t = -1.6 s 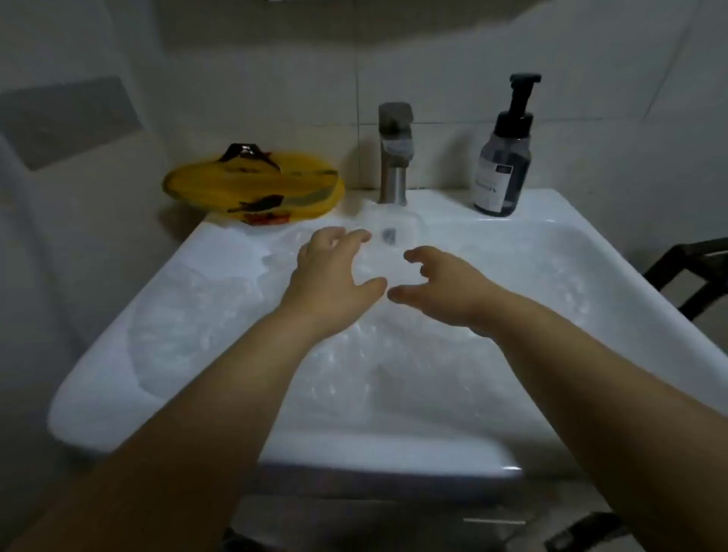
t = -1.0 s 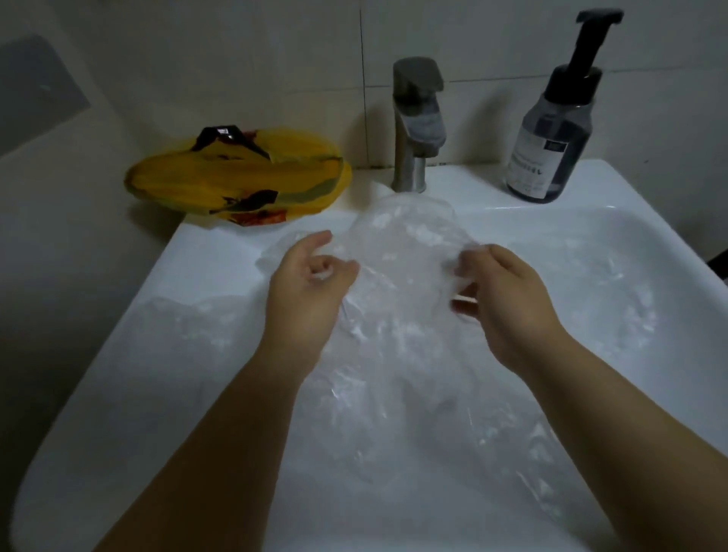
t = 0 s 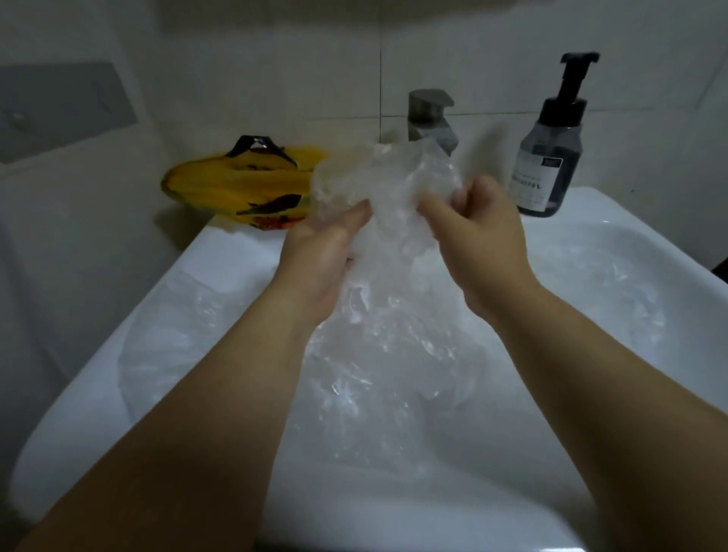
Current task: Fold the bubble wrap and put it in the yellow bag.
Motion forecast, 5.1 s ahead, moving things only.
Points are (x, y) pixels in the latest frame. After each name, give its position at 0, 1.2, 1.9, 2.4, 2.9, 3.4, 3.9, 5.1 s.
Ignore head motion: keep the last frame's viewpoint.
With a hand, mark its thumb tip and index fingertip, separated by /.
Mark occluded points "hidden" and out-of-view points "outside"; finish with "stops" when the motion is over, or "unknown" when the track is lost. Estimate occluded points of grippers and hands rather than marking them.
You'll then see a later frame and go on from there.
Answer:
clear plastic wrap: (387, 199) (411, 211) (408, 206) (390, 200) (404, 219) (393, 231) (395, 231) (396, 221)
left hand: (372, 204)/(366, 190) (386, 187)/(388, 205) (307, 136)/(343, 174) (295, 177)/(270, 149) (350, 224)/(352, 182) (327, 182)/(325, 174) (339, 205)/(330, 162) (319, 188)/(324, 191)
right hand: (418, 189)/(445, 207) (391, 185)/(417, 187) (493, 146)/(468, 179) (470, 160)/(510, 128) (460, 176)/(456, 148) (443, 192)/(443, 169) (466, 158)/(433, 168) (460, 188)/(458, 182)

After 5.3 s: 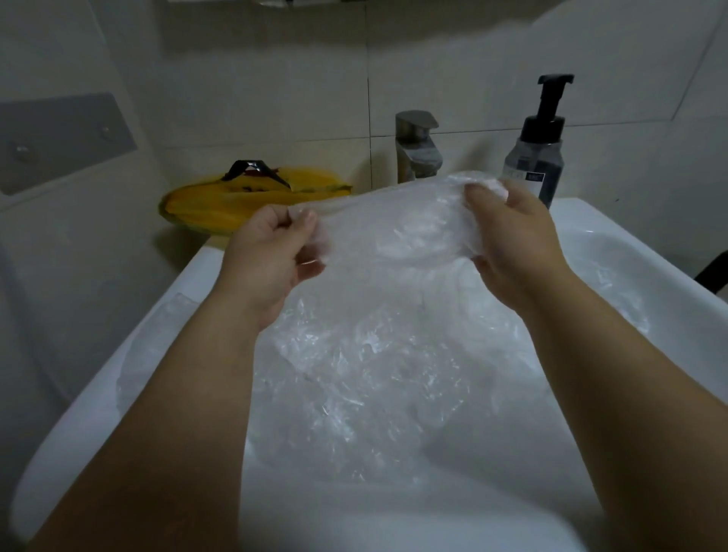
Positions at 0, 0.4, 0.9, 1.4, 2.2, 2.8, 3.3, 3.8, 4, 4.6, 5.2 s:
clear plastic wrap: (392, 222) (404, 254) (397, 188) (416, 199) (405, 223) (357, 259) (380, 218) (389, 230) (380, 263) (382, 230) (385, 236)
left hand: (309, 212)/(315, 215) (392, 285)/(374, 261) (385, 236)/(380, 233) (403, 300)/(412, 278) (367, 195)/(399, 240) (353, 247)/(369, 251) (363, 245)/(371, 207) (378, 217)/(380, 205) (392, 240)/(389, 229) (353, 233)/(363, 211) (357, 247)/(368, 231)
right hand: (465, 184)/(455, 182) (434, 194)/(445, 180) (397, 219)/(387, 213) (349, 257)/(337, 260) (401, 235)/(386, 222) (363, 292)/(347, 234) (388, 218)/(385, 239) (386, 241)/(397, 221) (375, 268)/(382, 234) (394, 234)/(385, 216) (413, 250)/(398, 226)

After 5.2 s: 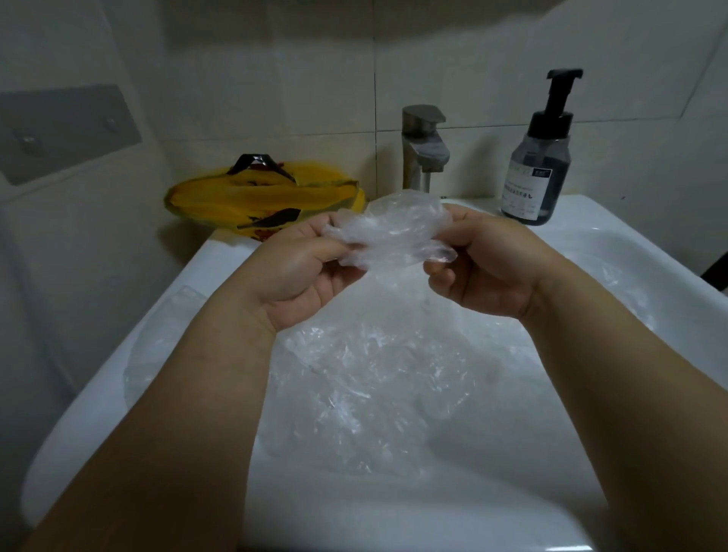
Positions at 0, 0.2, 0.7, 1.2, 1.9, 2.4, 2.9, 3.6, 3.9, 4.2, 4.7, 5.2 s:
clear plastic wrap: (392, 230) (397, 233) (392, 249) (390, 252) (389, 224) (370, 213) (346, 216) (346, 239) (352, 242) (319, 231) (272, 193) (299, 192)
left hand: (364, 241)/(375, 226) (364, 238)/(377, 232) (352, 227)/(369, 232) (386, 268)/(385, 233) (366, 224)/(373, 223) (332, 188)/(335, 206) (385, 212)/(424, 234) (319, 185)/(343, 197) (302, 197)/(361, 214) (280, 205)/(285, 211) (242, 176)/(252, 173) (278, 182)/(273, 184)
right hand: (420, 244)/(406, 220) (426, 238)/(412, 211) (405, 218)/(390, 239) (403, 278)/(395, 226) (408, 226)/(406, 245) (389, 236)/(385, 256) (367, 268)/(365, 278) (366, 255)/(366, 287) (380, 257)/(375, 286) (349, 226)/(357, 253) (329, 171)/(329, 185) (335, 207)/(335, 214)

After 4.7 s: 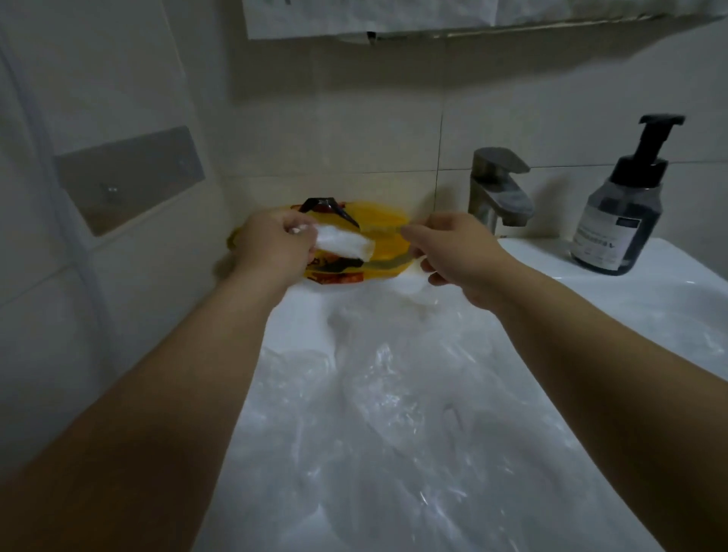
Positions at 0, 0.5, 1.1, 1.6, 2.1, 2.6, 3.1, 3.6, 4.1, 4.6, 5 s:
clear plastic wrap: (339, 241) (360, 234) (374, 244) (391, 256) stops
clear plastic wrap: (404, 353) (404, 353) (404, 353) (404, 353) (480, 340) (452, 290) (480, 282) (475, 267) (478, 282) (492, 260) (485, 262)
yellow bag with black handles: (336, 241) (328, 235) (348, 232) (385, 279) stops
left hand: (308, 221)/(317, 218) (336, 222)/(331, 224) (363, 217)/(356, 248) (438, 286)/(430, 293) (513, 296)/(495, 296) (443, 261)/(451, 267) (454, 292)/(429, 283) (439, 266)/(466, 272) (450, 267)/(478, 271) (483, 322)/(490, 267) (475, 291)/(455, 262)
right hand: (403, 222)/(402, 237) (396, 250)/(394, 256) (399, 236)/(392, 235) (467, 301)/(461, 282) (512, 320)/(498, 323) (475, 309)/(488, 276) (590, 248)/(585, 255) (512, 305)/(496, 293) (523, 283)/(582, 199) (494, 307)/(491, 266) (529, 276)/(541, 255)

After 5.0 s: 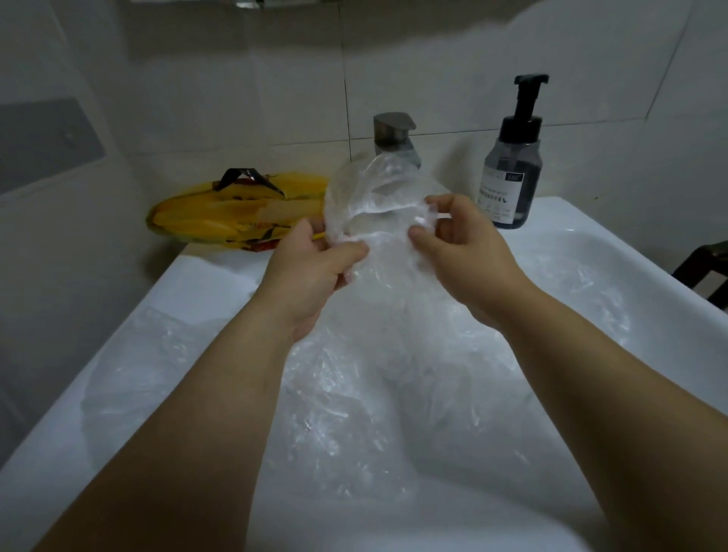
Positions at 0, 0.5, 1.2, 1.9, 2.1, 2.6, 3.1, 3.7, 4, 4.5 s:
clear plastic wrap: (381, 216) (411, 232) (381, 243) (378, 244) (370, 267) (385, 243) (401, 243) (386, 239) (377, 232) (377, 227)
left hand: (366, 242)/(350, 217) (359, 252)/(358, 226) (266, 184)/(312, 192) (319, 202)/(343, 202) (337, 206)/(356, 208) (318, 206)/(331, 207) (348, 224)/(364, 225) (305, 203)/(321, 210) (290, 191)/(305, 195) (298, 202)/(304, 180)
right hand: (407, 220)/(416, 200) (452, 181)/(445, 202) (459, 173)/(438, 198) (429, 157)/(428, 188) (414, 195)/(392, 240) (430, 185)/(411, 207) (424, 199)/(414, 214) (435, 193)/(438, 197) (462, 175)/(463, 177) (426, 223)/(426, 205)

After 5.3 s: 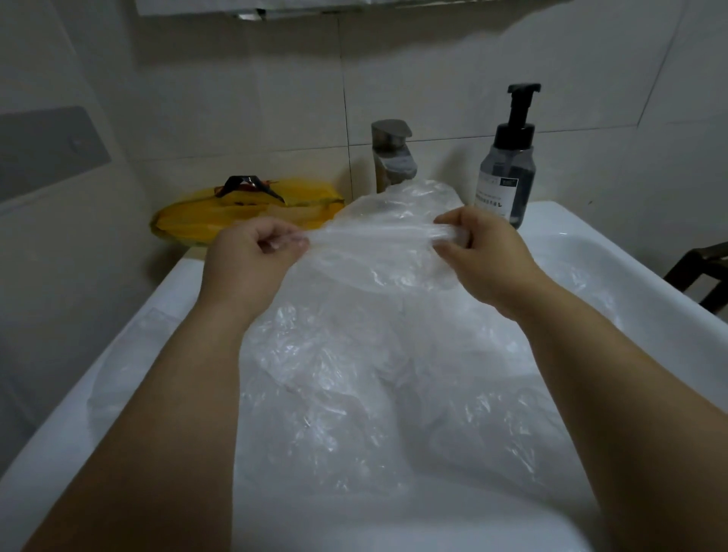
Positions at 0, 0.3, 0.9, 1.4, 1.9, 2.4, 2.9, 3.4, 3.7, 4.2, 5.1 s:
clear plastic wrap: (384, 236) (380, 224) (394, 254) (387, 232) (408, 204) (417, 226) (415, 228) (357, 274) (355, 275) (358, 274) (380, 241)
left hand: (307, 233)/(305, 230) (293, 209)/(302, 207) (374, 290)/(361, 260) (383, 279)/(382, 267) (399, 259)/(401, 251) (405, 289)/(404, 285) (397, 249)/(400, 262) (347, 258)/(359, 259) (346, 256)/(356, 258) (356, 250)/(359, 257) (379, 259)/(394, 226)
right hand: (435, 227)/(432, 212) (445, 201)/(437, 202) (436, 203)/(446, 173) (389, 207)/(388, 228) (387, 221)/(370, 217) (414, 197)/(379, 218) (413, 212)/(392, 218) (399, 266)/(383, 194) (353, 305)/(341, 241) (354, 301)/(353, 282) (373, 243)/(386, 256)

